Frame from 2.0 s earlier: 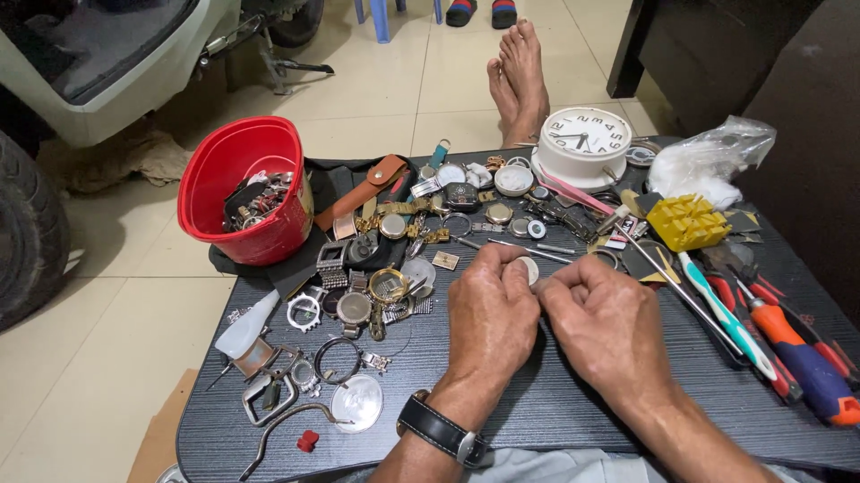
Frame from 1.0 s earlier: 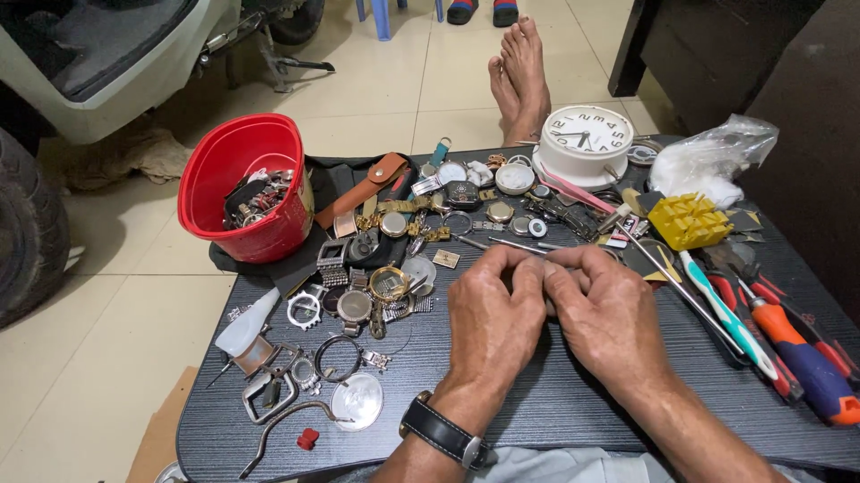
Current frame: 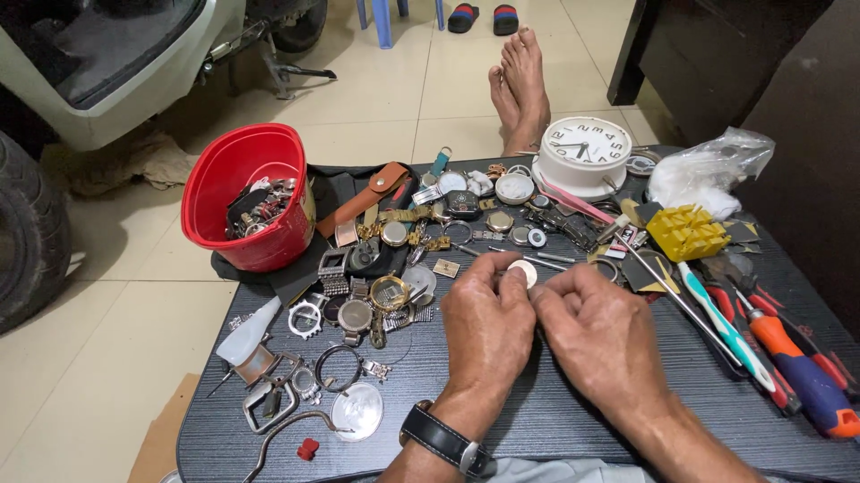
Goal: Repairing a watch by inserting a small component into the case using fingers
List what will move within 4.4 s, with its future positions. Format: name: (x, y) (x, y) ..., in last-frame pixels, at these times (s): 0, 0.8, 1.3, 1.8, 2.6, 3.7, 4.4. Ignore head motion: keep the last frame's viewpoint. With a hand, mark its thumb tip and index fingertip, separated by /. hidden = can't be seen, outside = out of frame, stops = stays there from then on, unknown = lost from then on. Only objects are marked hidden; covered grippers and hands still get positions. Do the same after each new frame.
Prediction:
left hand: (518, 277)/(521, 265) (516, 275)/(519, 265) (517, 278)/(522, 269) (520, 278)/(525, 268) (518, 280)/(523, 268) (517, 279)/(534, 266) (520, 280)/(539, 267)
right hand: (543, 298)/(546, 313) (546, 295)/(548, 309) (549, 292)/(554, 305) (549, 289)/(554, 305) (548, 296)/(554, 315) (544, 297)/(543, 300) (549, 291)/(546, 290)

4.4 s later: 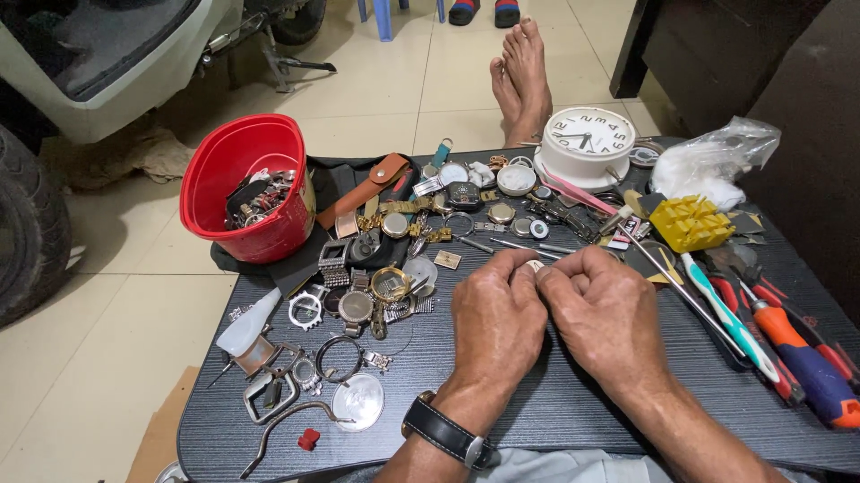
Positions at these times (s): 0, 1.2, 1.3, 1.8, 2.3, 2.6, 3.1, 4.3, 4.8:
left hand: (522, 271)/(540, 258) (523, 270)/(539, 259) (522, 270)/(538, 259) (524, 272)/(531, 262) (522, 270)/(538, 259) (522, 270)/(538, 259) (520, 269)/(525, 259) stops
right hand: (550, 282)/(547, 282) (549, 279)/(548, 280) (552, 277)/(549, 277) (557, 278)/(560, 289) (546, 280)/(547, 283) (550, 281)/(546, 282) (549, 288)/(555, 305) stops

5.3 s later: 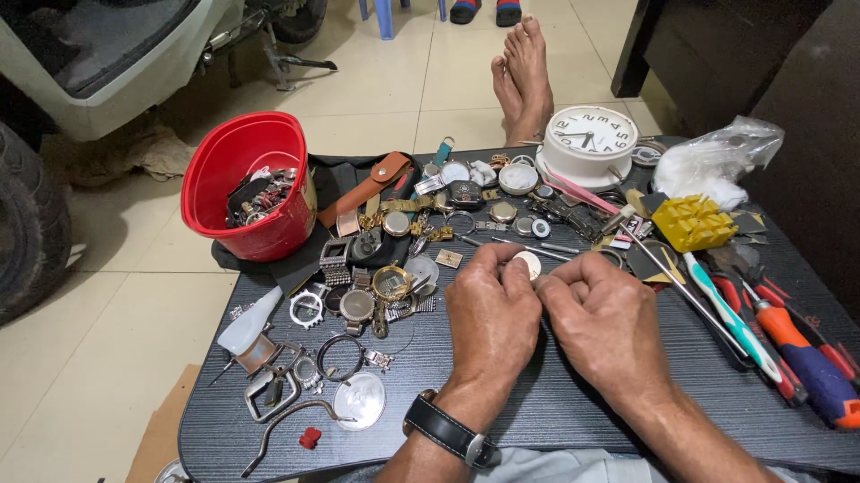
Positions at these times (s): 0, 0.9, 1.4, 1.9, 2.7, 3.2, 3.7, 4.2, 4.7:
left hand: (517, 267)/(522, 259) (517, 271)/(531, 252) (518, 273)/(529, 257) (514, 267)/(502, 244) (514, 266)/(516, 255) (512, 267)/(523, 255) stops
right hand: (548, 288)/(555, 304) (550, 282)/(547, 284) (553, 277)/(557, 290) (554, 279)/(561, 277) (548, 278)/(551, 290) (546, 280)/(544, 283) (549, 280)/(552, 291) stops

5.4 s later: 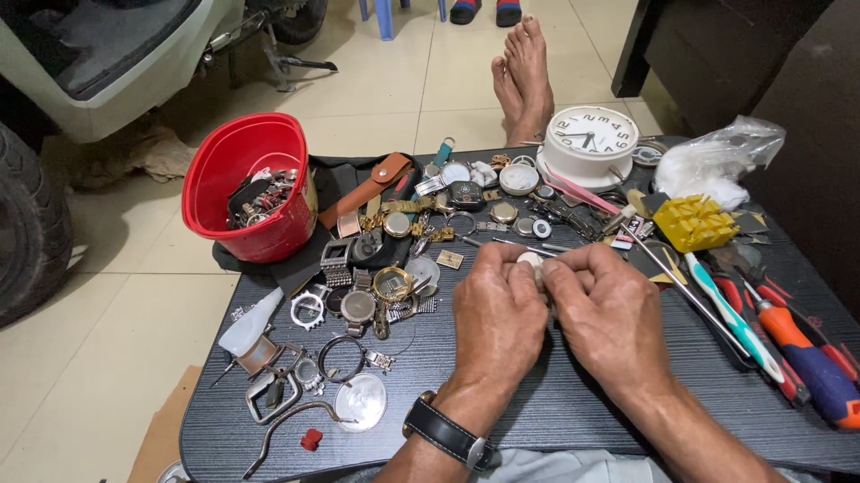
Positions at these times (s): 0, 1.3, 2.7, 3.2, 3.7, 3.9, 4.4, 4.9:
right hand: (554, 274)/(555, 282) (543, 284)/(548, 298) (549, 279)/(555, 276) (548, 284)/(553, 297) (549, 280)/(554, 293) (539, 288)/(548, 305) (546, 283)/(553, 300) (546, 281)/(553, 296)

